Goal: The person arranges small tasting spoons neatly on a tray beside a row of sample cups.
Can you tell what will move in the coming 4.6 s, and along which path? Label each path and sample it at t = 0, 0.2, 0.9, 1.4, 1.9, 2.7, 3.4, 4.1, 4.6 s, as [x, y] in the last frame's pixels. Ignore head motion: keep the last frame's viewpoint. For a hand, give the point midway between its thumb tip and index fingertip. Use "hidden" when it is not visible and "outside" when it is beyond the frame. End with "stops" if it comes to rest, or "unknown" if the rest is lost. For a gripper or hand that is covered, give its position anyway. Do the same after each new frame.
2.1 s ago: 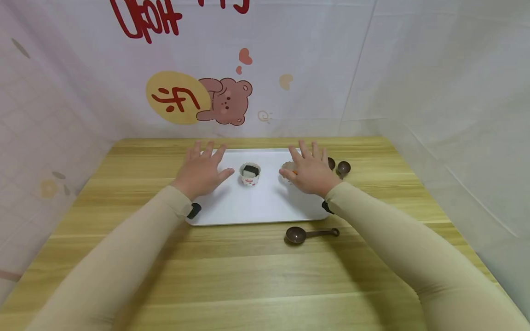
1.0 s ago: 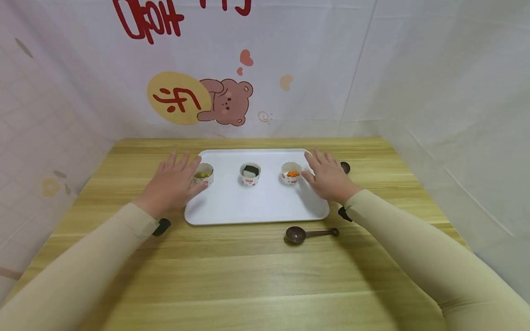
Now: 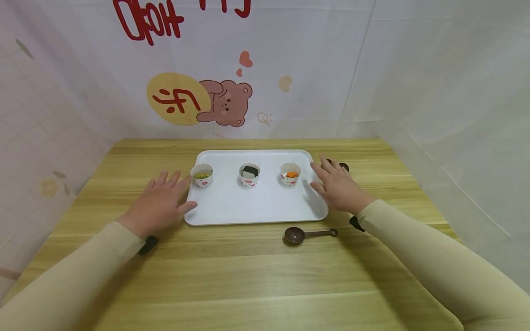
left hand: [193, 191] [192, 194] [192, 202] stops
right hand: [313, 174] [314, 178] [316, 196] [315, 213] [320, 232] [327, 238] stops

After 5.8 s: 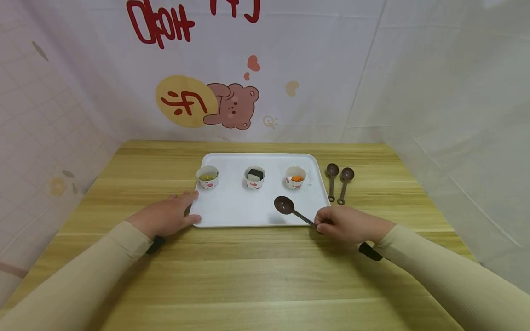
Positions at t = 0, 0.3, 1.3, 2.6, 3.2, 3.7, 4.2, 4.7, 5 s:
dark brown plastic spoon: [295, 212] [287, 202] [259, 189] [235, 184] [232, 185] stops
right hand: [321, 232] [310, 226] [272, 210] [240, 208] [236, 208] stops

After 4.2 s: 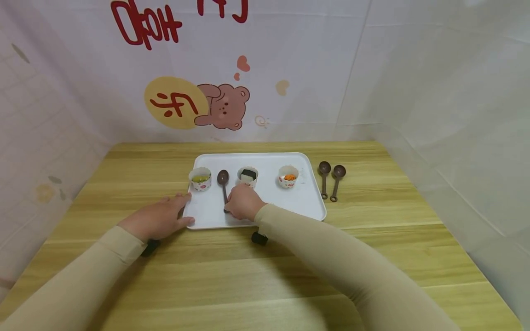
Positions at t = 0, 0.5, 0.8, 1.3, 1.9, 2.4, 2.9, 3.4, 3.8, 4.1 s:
right hand: [229, 212] [230, 212] [228, 212] [227, 212] [226, 211] [230, 212] [240, 193] [255, 177] [268, 170] [273, 169]

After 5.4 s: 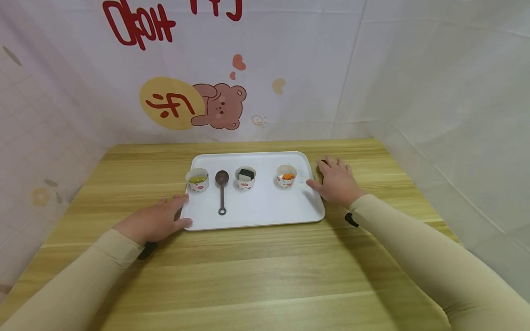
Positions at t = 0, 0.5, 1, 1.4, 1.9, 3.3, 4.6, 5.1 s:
dark brown plastic spoon: [336, 179] [336, 179] [336, 179] [336, 179] [339, 177] [339, 178] [329, 164] [313, 164]
right hand: [313, 173] [325, 177] [333, 184] [335, 187] [340, 192] [346, 193] [334, 183] [319, 184]

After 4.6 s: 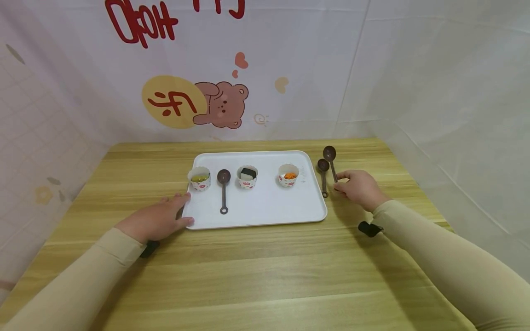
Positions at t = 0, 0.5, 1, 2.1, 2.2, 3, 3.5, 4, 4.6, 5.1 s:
dark brown plastic spoon: [332, 164] [318, 164] [303, 165] [277, 175] [275, 176] [271, 181] [269, 184] stops
right hand: [336, 183] [321, 184] [307, 186] [279, 194] [277, 196] [273, 201] stops

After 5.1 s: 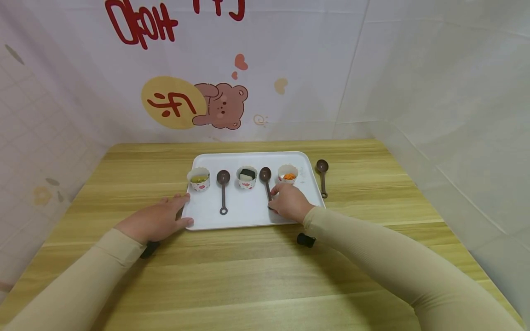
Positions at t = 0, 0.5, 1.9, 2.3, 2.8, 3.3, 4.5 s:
right hand: [271, 203] [271, 203] [275, 195] [276, 185] [279, 176] [282, 174] [290, 174]

